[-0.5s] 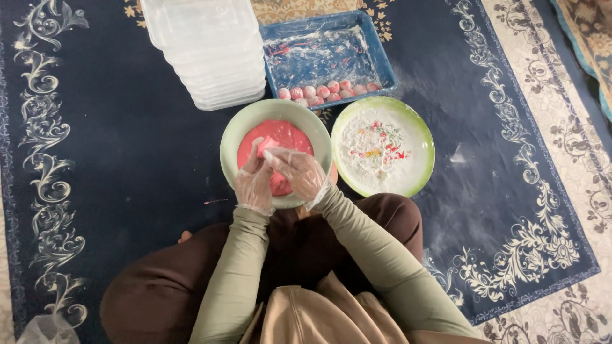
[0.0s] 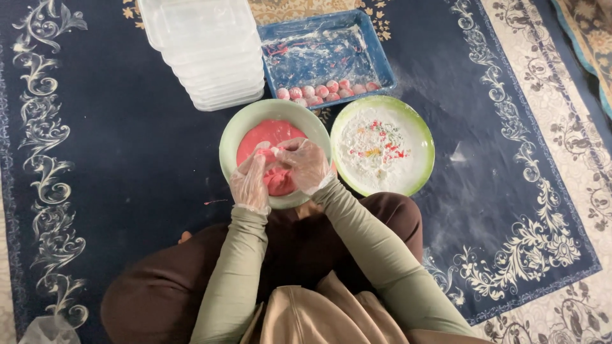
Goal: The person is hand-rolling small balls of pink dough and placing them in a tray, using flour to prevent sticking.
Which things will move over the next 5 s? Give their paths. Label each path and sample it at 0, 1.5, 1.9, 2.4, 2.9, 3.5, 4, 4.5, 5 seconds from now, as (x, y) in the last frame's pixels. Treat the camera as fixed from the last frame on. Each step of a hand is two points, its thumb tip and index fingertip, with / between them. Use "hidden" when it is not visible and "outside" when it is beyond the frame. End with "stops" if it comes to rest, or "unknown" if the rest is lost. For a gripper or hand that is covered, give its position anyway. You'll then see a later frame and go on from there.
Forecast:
left hand: (265, 153)/(261, 144) (255, 151)/(251, 143) (271, 157)/(262, 140) (270, 156)/(263, 138) (292, 169)/(269, 136) (273, 156)/(268, 155) (255, 156)/(259, 157) (274, 160)/(260, 143) (272, 157)/(267, 151)
right hand: (275, 153)/(277, 149) (285, 151)/(284, 144) (269, 156)/(264, 151) (286, 144)/(285, 135) (284, 147)/(284, 149) (261, 168)/(268, 143) (275, 152)/(275, 134) (282, 143)/(282, 133) (285, 159)/(286, 136)

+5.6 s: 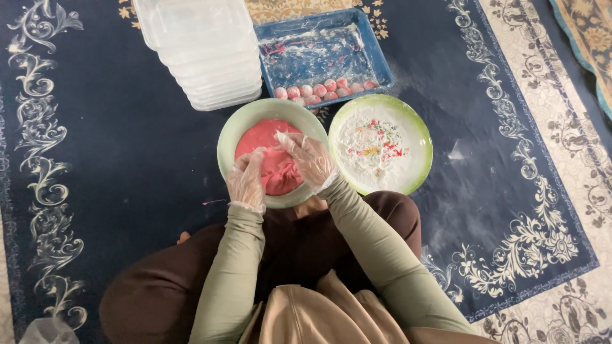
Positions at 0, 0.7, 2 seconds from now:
small piece of pink dough: (272, 156) (274, 153) (263, 146)
left hand: (263, 148)/(262, 152) (261, 150)/(263, 146) (271, 150)/(238, 132)
right hand: (283, 151)/(274, 137) (287, 140)/(280, 135) (268, 158)/(281, 119)

